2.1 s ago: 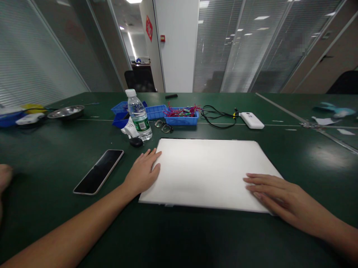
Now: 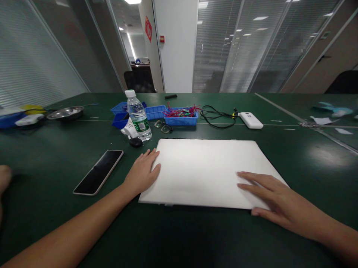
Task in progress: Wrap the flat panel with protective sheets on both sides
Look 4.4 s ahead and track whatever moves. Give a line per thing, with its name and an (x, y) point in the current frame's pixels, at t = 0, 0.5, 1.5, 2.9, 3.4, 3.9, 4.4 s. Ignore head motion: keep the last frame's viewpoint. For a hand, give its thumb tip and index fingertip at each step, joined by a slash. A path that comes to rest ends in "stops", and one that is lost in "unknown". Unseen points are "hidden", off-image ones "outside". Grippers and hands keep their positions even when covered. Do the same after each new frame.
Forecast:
white rectangular sheet: (209, 171) (209, 171) (210, 172) (211, 171) (212, 172) (219, 169) (222, 170)
right hand: (253, 209)/(238, 186) (264, 175)/(272, 165) unknown

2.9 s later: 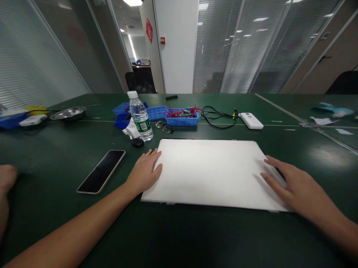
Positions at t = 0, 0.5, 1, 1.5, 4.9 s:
white rectangular sheet: (211, 170) (213, 171) (220, 169) (223, 170) outside
left hand: (160, 164)/(161, 153) (160, 164)/(161, 152) (160, 164)/(161, 152) (160, 163)/(161, 152) (324, 213)/(317, 210)
right hand: (262, 176)/(263, 162) (277, 163)/(275, 157) (300, 162)/(292, 152) (300, 157)/(292, 151) unknown

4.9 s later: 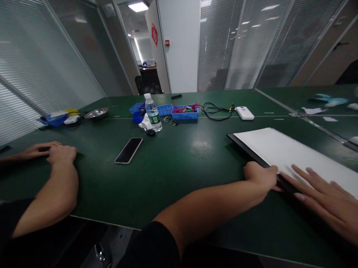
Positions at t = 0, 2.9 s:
white rectangular sheet: (294, 158) (270, 124)
black flat panel: (267, 168) (221, 153)
left hand: (278, 169)/(275, 169) (219, 171)/(222, 163)

